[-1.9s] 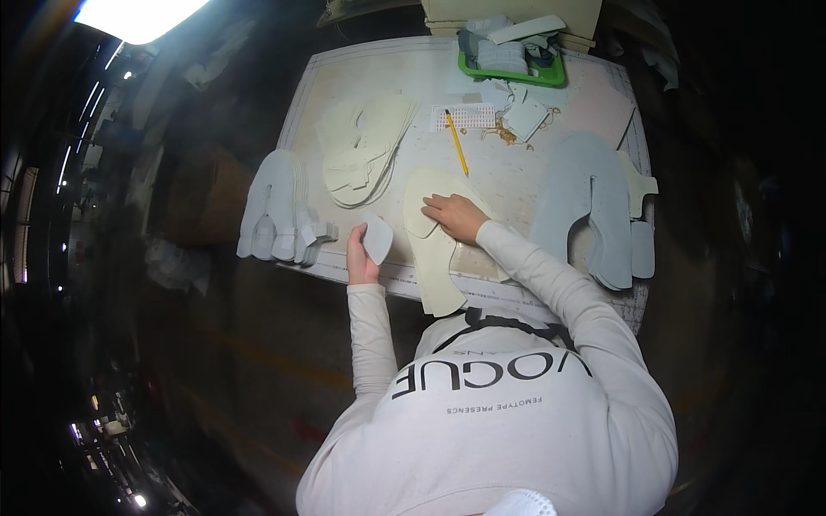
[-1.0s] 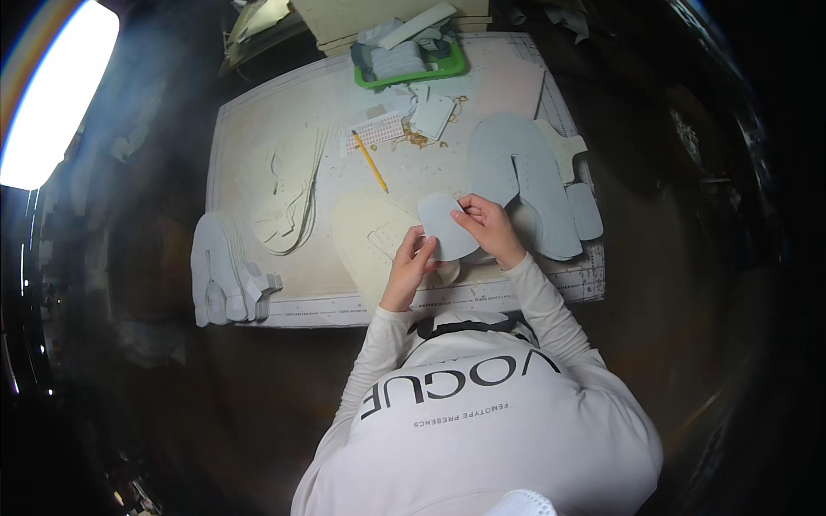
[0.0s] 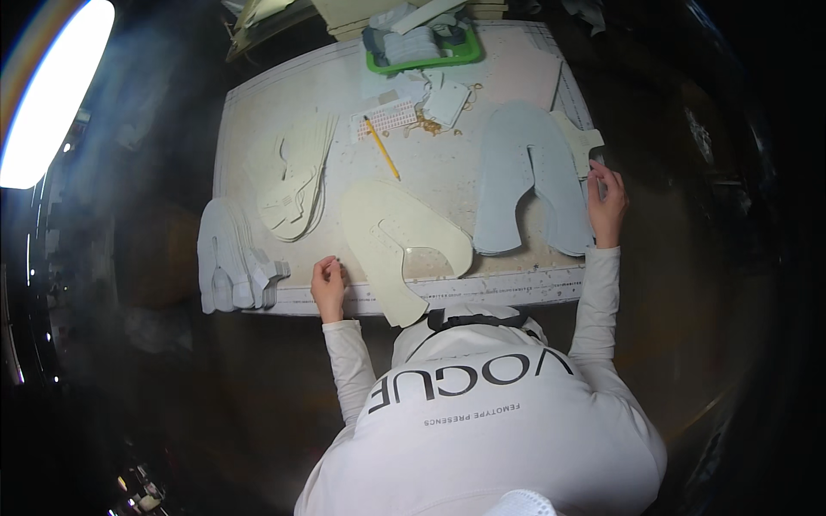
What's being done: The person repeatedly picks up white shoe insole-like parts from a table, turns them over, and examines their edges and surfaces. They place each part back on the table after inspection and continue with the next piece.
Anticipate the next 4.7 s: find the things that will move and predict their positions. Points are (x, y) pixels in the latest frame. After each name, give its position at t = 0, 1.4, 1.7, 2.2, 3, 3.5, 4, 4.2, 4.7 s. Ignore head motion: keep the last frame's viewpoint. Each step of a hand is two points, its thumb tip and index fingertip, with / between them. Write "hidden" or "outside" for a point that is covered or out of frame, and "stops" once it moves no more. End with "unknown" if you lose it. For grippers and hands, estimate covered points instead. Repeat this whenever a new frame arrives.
cream U-shaped shoe upper with grey back: (396, 236) (373, 231) (380, 155) (398, 212) (413, 224) (413, 226) (409, 239) (419, 259) (424, 267)
cream U-shaped shoe upper with grey back: hidden (318, 304) (340, 229) stops
left hand: (335, 261)/(334, 258) (329, 259)/(321, 254) (333, 254)/(326, 247) (330, 248)/(349, 241) (374, 256)/(359, 237) (388, 183)/(376, 181) (369, 203)/(395, 206) (363, 223)/(396, 228) (368, 237)/(401, 246)
right hand: (588, 176)/(590, 162) (384, 187)/(378, 180) (402, 139)/(388, 124) (418, 172)/(411, 154) (419, 183)/(426, 166) (423, 185)/(428, 174) (409, 198)/(395, 200) (419, 211)/(401, 233) (432, 221)/(419, 255)

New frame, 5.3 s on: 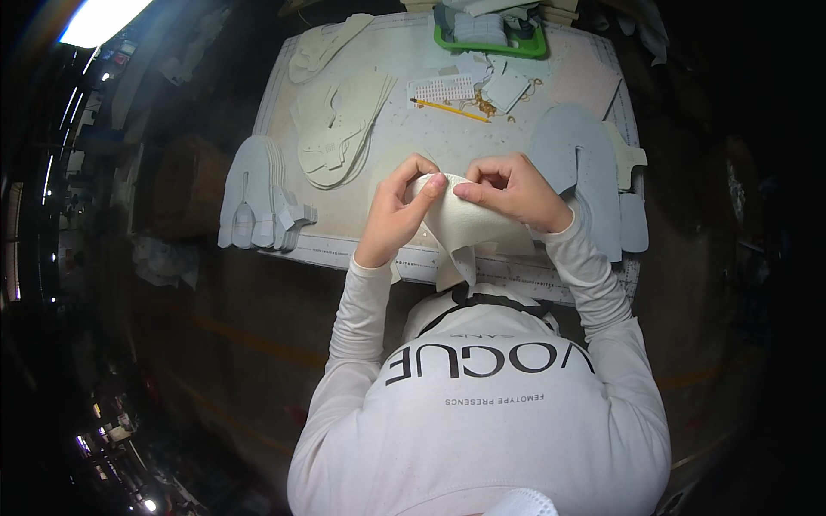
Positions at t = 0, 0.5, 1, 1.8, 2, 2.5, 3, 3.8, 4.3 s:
cream U-shaped shoe upper with grey back: (463, 221) (450, 200) (420, 203) (425, 211) (434, 204) (447, 202) (456, 188) (477, 154) (493, 141)
left hand: (443, 179)/(442, 192) (424, 138)/(420, 160) (363, 128)/(365, 150) (351, 120)/(353, 138) (367, 135)/(372, 151) (441, 169)/(442, 161) (466, 172)/(467, 173) (478, 237)/(484, 232) (474, 272)/(478, 273)
right hand: (457, 195)/(463, 200) (437, 192)/(452, 195) (443, 246)/(453, 236) (504, 309)/(501, 314) (530, 310)/(523, 319) (481, 161)/(474, 151) (454, 137)/(460, 142) (485, 38)/(494, 47) (514, 20)/(523, 25)

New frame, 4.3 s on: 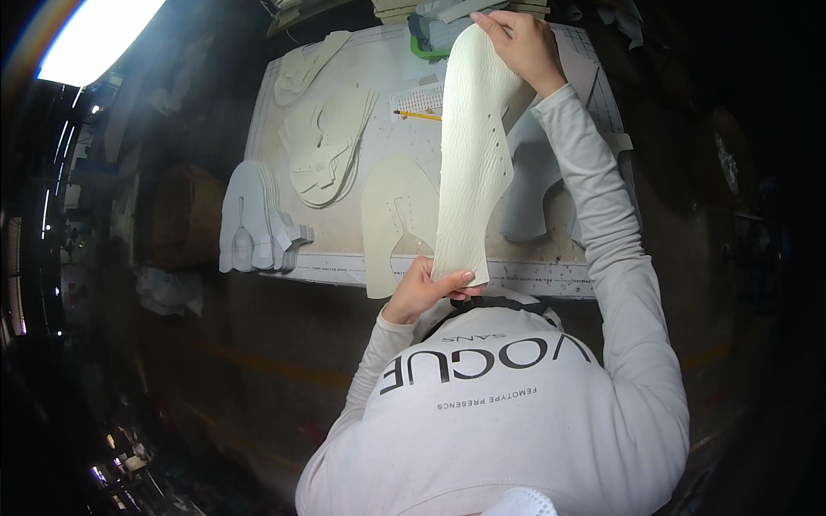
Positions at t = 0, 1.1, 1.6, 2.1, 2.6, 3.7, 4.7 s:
cream U-shaped shoe upper with grey back: (475, 144) (341, 149) (372, 157) (410, 168) stops
cream U-shaped shoe upper with grey back: (400, 212) (425, 216) (418, 204) (442, 231) (443, 230) (408, 192) (401, 214)
left hand: (469, 275)/(474, 275) (314, 154)/(308, 156) (374, 180)/(389, 179) (388, 192)/(427, 202) (390, 192)/(426, 206) (340, 126)/(347, 154) (311, 139)/(317, 162)
right hand: (483, 23)/(492, 26) (409, 161)/(409, 158) (433, 151)/(422, 151) (450, 178)/(430, 203) (456, 176)/(432, 208) (409, 215)/(417, 208) (502, 314)/(499, 319)

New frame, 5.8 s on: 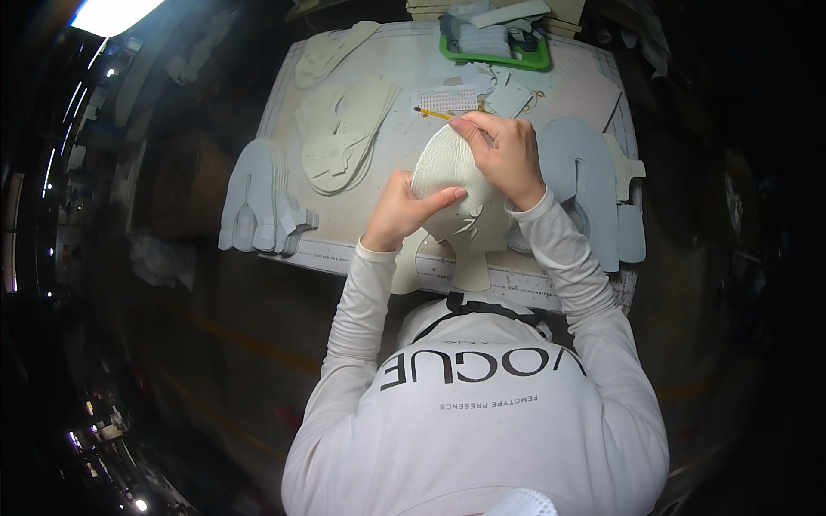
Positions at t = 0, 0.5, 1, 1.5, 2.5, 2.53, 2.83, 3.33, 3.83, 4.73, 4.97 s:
cream U-shaped shoe upper with grey back: (413, 252) (413, 252) (413, 252) (413, 252) (460, 211) (459, 211) (413, 211) (430, 199) (416, 199) (453, 190) (535, 155)
cream U-shaped shoe upper with grey back: (453, 181) (462, 168) (472, 156) (458, 119) (459, 228) (459, 228) (416, 214) (432, 202) (417, 203) (447, 195) (526, 160)
left hand: (461, 194)/(462, 190) (464, 234)/(465, 230) (463, 270)/(466, 266) (408, 240)/(386, 222) (461, 231)/(457, 205) (460, 231)/(458, 209) (382, 200)/(393, 189) (387, 218)/(376, 212) (368, 230)/(361, 224) (435, 237)/(435, 211) (502, 223)/(511, 188)
right hand: (455, 120)/(459, 122) (473, 65)/(482, 72) (482, 39)/(496, 41) (464, 93)/(451, 80) (462, 193)/(453, 187) (464, 194)/(455, 187) (427, 198)/(411, 196) (470, 207)/(475, 182) (449, 229)/(446, 197) (482, 203)/(466, 180) (577, 179)/(564, 151)

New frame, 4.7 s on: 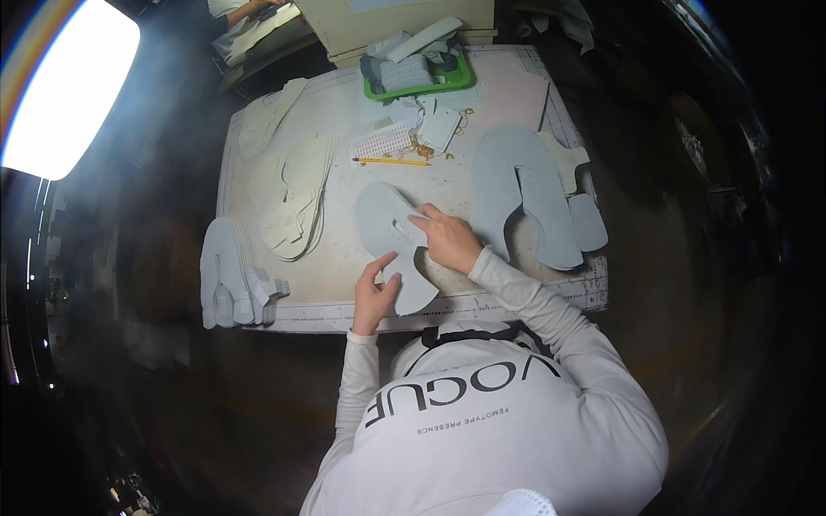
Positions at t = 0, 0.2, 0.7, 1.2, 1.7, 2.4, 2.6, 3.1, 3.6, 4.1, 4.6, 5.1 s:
cream U-shaped shoe upper with grey back: (399, 235) (461, 185) (518, 187) stops
cream U-shaped shoe upper with grey back: (399, 237) (461, 187) (517, 190) hidden hidden hidden hidden hidden hidden hidden hidden hidden
pair of cream U-shaped shoe uppers: (292, 191) (292, 191) (292, 191) (292, 191) (291, 187) (327, 211) (359, 242) (399, 259) stops
cream perforated T-shaped piece: (283, 232) (283, 232) (283, 232) (284, 228) (285, 224) (292, 175) (310, 207) (371, 245) (373, 225) (434, 201) (435, 210) (420, 234)
cream perforated T-shaped piece: hidden hidden hidden hidden hidden (302, 177) (324, 218) (379, 252) (376, 239) (386, 243) (387, 229) (423, 234)
left hand: (397, 280)/(392, 255) (453, 253)/(453, 218) (475, 249)/(479, 226) (318, 232)/(294, 206) (305, 233)/(293, 208) (260, 182)/(276, 164) (288, 199)/(298, 198) (353, 256)/(355, 259) (370, 251)/(366, 250) (376, 240)/(353, 247) (377, 232)/(371, 227) (411, 253)/(400, 221)
right hand: (433, 237)/(413, 219) (515, 191)/(495, 167) (558, 216)/(557, 191) (499, 224)/(496, 201) (478, 233)/(471, 216) (480, 222)/(472, 212) (485, 206)/(478, 198) (397, 225)/(393, 214) (390, 203)/(396, 197) (458, 184)/(460, 176) (460, 193)/(462, 185) (446, 208)/(447, 200)

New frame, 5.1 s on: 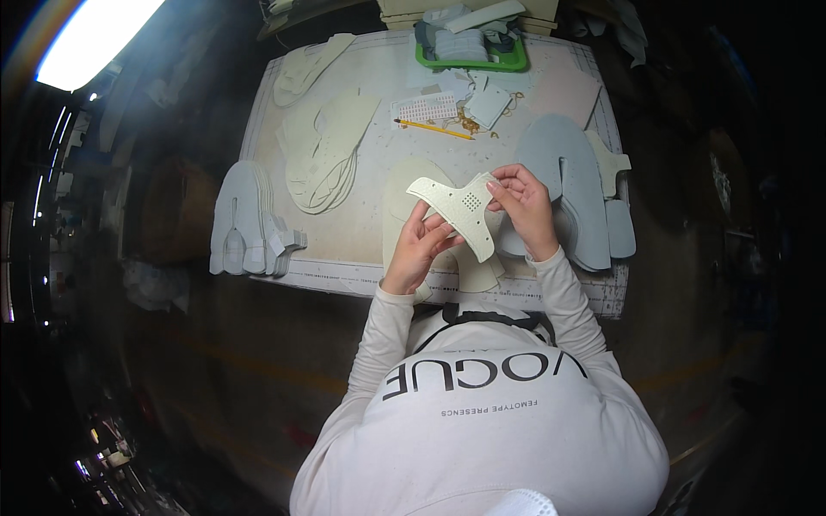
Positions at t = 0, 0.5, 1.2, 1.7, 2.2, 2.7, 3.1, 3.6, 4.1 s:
cream perforated T-shaped piece: (465, 204) (468, 208) (605, 160) (602, 159) (609, 162) stops
cream perforated T-shaped piece: (461, 206) (465, 211) (603, 161) (601, 161) hidden hidden hidden hidden hidden
small grey-backed shoe tongue piece: hidden hidden (420, 211) (417, 212) (373, 203) (381, 228) (428, 213) (470, 214) (616, 220)
small grey-backed shoe tongue piece: hidden hidden hidden hidden (416, 214) (427, 212) (460, 214) (474, 213) (617, 219)
left hand: (448, 223)/(439, 189) (456, 220)/(453, 192) (402, 217)/(399, 208) (433, 232)/(420, 205) (348, 209)/(353, 205) (372, 237)/(367, 229) (434, 228)/(422, 204) (458, 216)/(457, 199) (463, 229)/(470, 225)
right hand: (490, 184)/(492, 176) (493, 199)/(493, 187) (623, 162)/(623, 158) (615, 163)/(626, 165) (441, 217)/(431, 201) (442, 207)/(436, 201) (470, 194)/(464, 181) (483, 195)/(483, 187) (632, 198)/(631, 195)

